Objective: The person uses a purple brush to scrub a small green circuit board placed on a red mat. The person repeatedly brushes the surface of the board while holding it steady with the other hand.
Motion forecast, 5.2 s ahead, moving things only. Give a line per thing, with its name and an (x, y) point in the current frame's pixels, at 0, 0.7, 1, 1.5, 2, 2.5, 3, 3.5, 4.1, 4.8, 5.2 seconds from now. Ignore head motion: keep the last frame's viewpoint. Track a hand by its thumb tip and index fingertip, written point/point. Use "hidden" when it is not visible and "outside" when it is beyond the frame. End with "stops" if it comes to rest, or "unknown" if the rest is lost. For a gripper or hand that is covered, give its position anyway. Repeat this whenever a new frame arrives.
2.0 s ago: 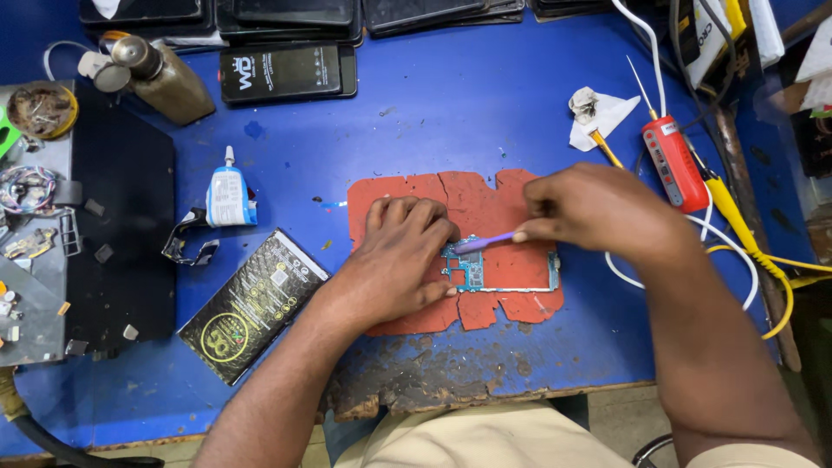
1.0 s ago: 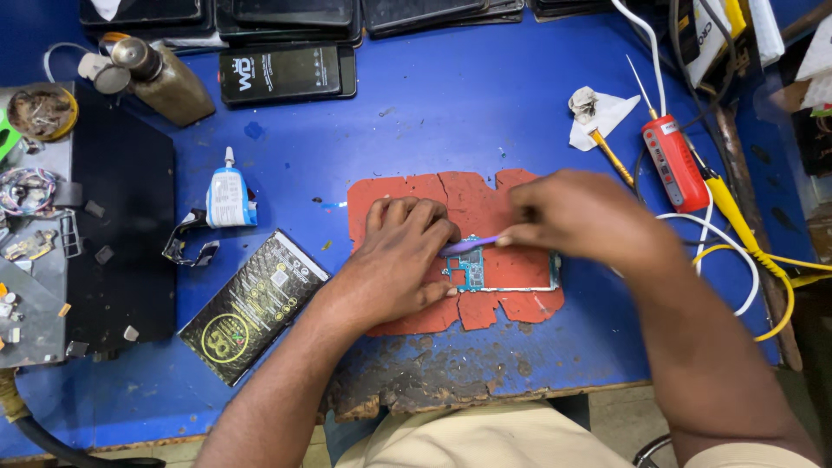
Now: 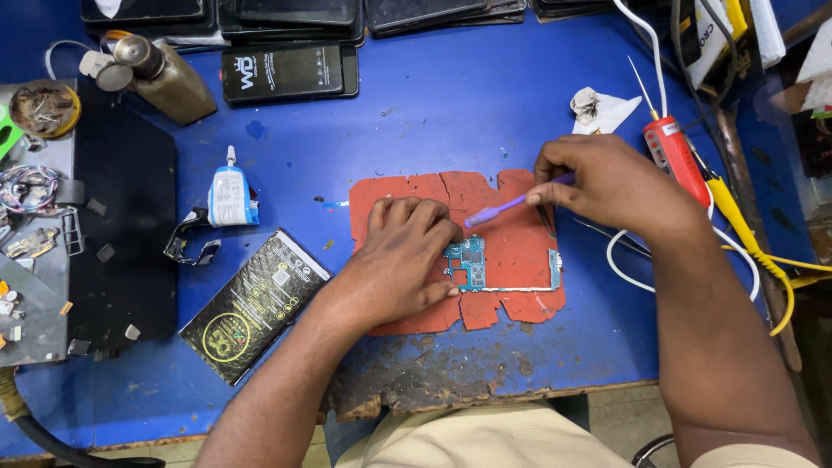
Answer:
purple brush: (515, 203) (500, 242) (494, 245) (478, 257) (497, 221) (478, 251) (483, 247) (490, 229) (481, 246) (483, 247) (492, 227)
right hand: (535, 202)/(545, 179) (511, 234)/(526, 208) (502, 240)/(517, 216) (489, 239)/(497, 222) (495, 214)/(496, 200) (493, 228)/(502, 212) (489, 239)/(498, 220) (490, 227)/(496, 211) (485, 239)/(493, 216) (490, 235)/(497, 217) (493, 223)/(496, 205)

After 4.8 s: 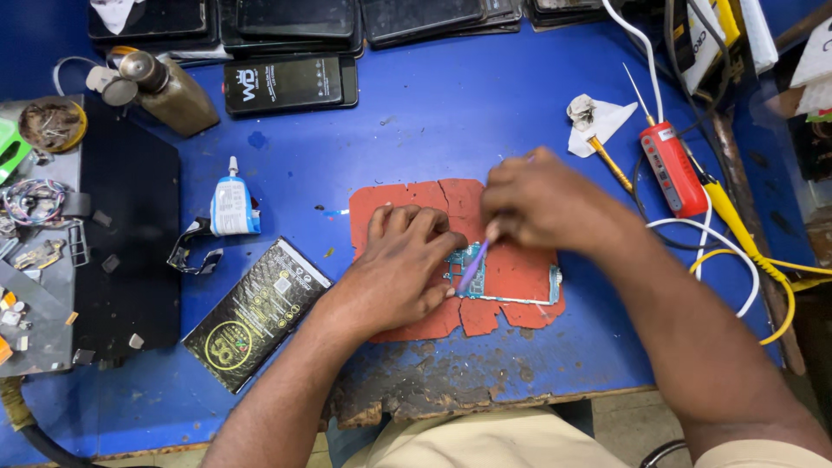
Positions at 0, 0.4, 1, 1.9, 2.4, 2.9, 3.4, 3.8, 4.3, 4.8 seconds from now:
purple brush: (482, 252) (491, 232) (480, 258) (478, 264) (493, 239) (484, 250) (494, 235) (479, 263) (497, 229) (476, 266)
left hand: (445, 293)/(461, 241) (445, 295)/(460, 241) (444, 293)/(460, 242) (431, 242)/(429, 232) (417, 243)/(426, 238) (409, 243)/(425, 241) (409, 246)/(427, 238) (420, 240)/(426, 231) (415, 245)/(427, 240) (418, 246)/(434, 237)
right hand: (489, 240)/(496, 222) (493, 228)/(495, 210) (494, 241)/(500, 225) (492, 241)/(499, 228) (498, 233)/(503, 218) (495, 238)/(497, 222) (500, 225)/(502, 207) (498, 239)/(501, 225) (498, 223)/(500, 209) (497, 239)/(493, 230)

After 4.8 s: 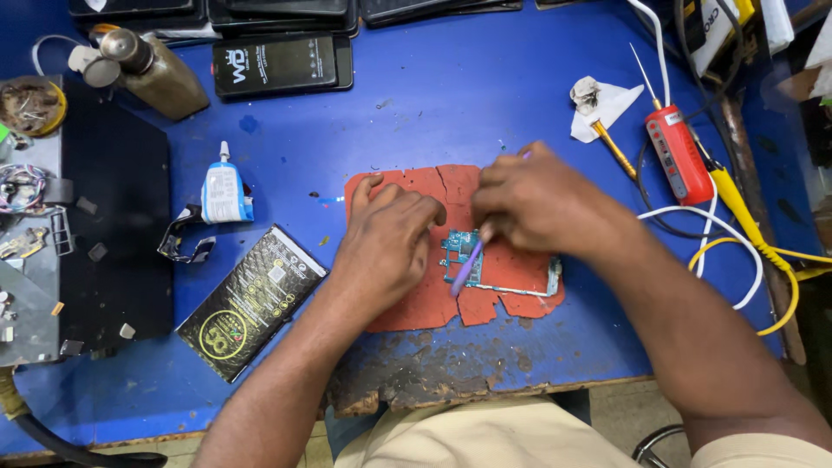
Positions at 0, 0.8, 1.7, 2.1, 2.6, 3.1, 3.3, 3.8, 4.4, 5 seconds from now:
purple brush: (476, 251) (487, 224) (476, 232) (466, 251) (489, 234) (474, 251) (497, 214) (478, 242) (495, 219) (479, 231)
left hand: (417, 231)/(433, 221) (511, 386)/(517, 395) (474, 326)/(490, 327) (444, 214)/(454, 208) (444, 247)/(443, 233) (443, 256)/(452, 235) (445, 258)/(450, 234) (449, 293)/(457, 227) (456, 293)/(452, 232) (458, 289)/(449, 225)
right hand: (498, 224)/(493, 214) (495, 214)/(495, 202) (482, 220)/(479, 201) (485, 228)/(469, 215) (489, 229)/(493, 214) (491, 230)/(496, 217) (502, 208)/(506, 191) (495, 222)/(504, 207) (521, 204)/(526, 186) (505, 233)/(515, 214)

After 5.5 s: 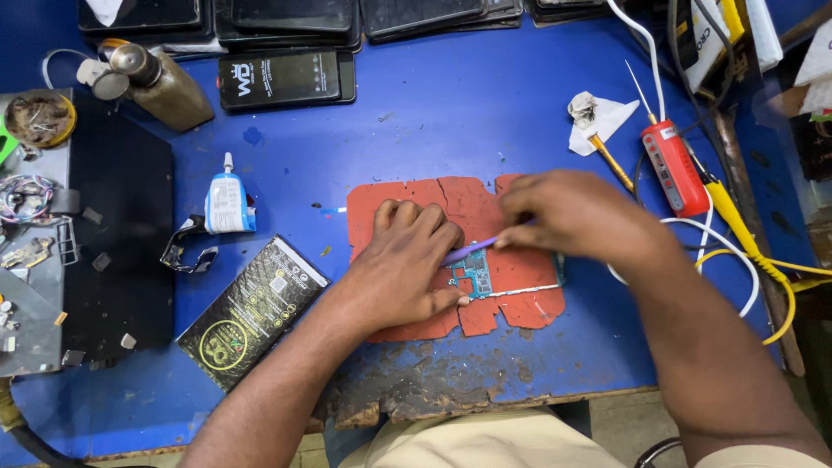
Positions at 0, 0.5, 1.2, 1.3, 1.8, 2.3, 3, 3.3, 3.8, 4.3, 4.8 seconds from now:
purple brush: (482, 244) (488, 243) (489, 244) (477, 250) (499, 240) (473, 252) (481, 252) (480, 254) (522, 194) (516, 215) (511, 226)
right hand: (499, 252)/(513, 231) (503, 248)/(520, 229) (508, 247)/(526, 228) (502, 247)/(523, 229) (508, 250)/(539, 232) (500, 249)/(523, 231) (507, 252)/(534, 233) (499, 257)/(524, 237) (544, 192)/(550, 175) (532, 204)/(535, 185) (530, 213)/(535, 192)

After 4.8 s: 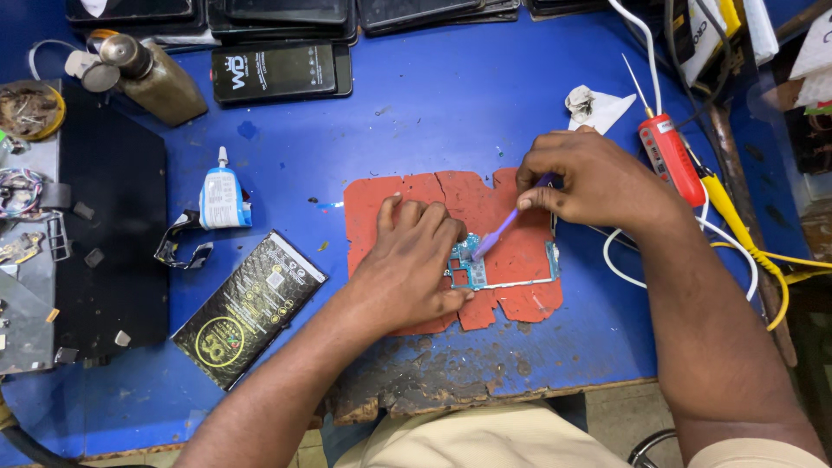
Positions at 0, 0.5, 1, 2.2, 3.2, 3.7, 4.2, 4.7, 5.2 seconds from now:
purple brush: (507, 221) (488, 255) (483, 244) (492, 224) (491, 222) (487, 229) (474, 255) (490, 226) (489, 230)
left hand: (463, 300)/(457, 233) (442, 292)/(465, 241) (444, 291)/(459, 238) (441, 288)/(464, 243) stops
right hand: (526, 207)/(531, 186) (495, 241)/(505, 222) (498, 218)/(492, 211) (493, 217)/(493, 205) (494, 214)/(496, 201) (493, 215)/(493, 203) (487, 228)/(491, 215) (495, 218)/(496, 207) (496, 218)/(495, 206)

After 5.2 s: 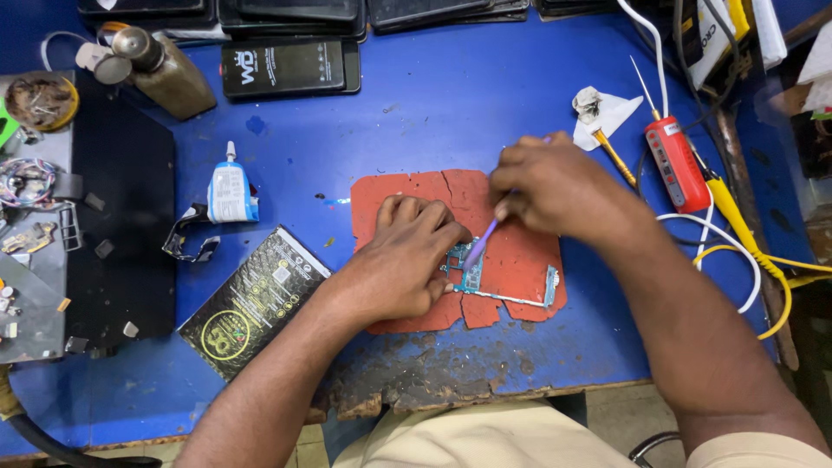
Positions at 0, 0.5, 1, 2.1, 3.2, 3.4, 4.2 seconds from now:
purple brush: (491, 227) (478, 254) (501, 223) (493, 235) stops
right hand: (499, 216)/(498, 204) (492, 231)/(496, 218) (505, 217)/(505, 201) (503, 224)/(502, 209) (498, 221)/(501, 208) (498, 212)/(502, 200) (494, 220)/(494, 206)

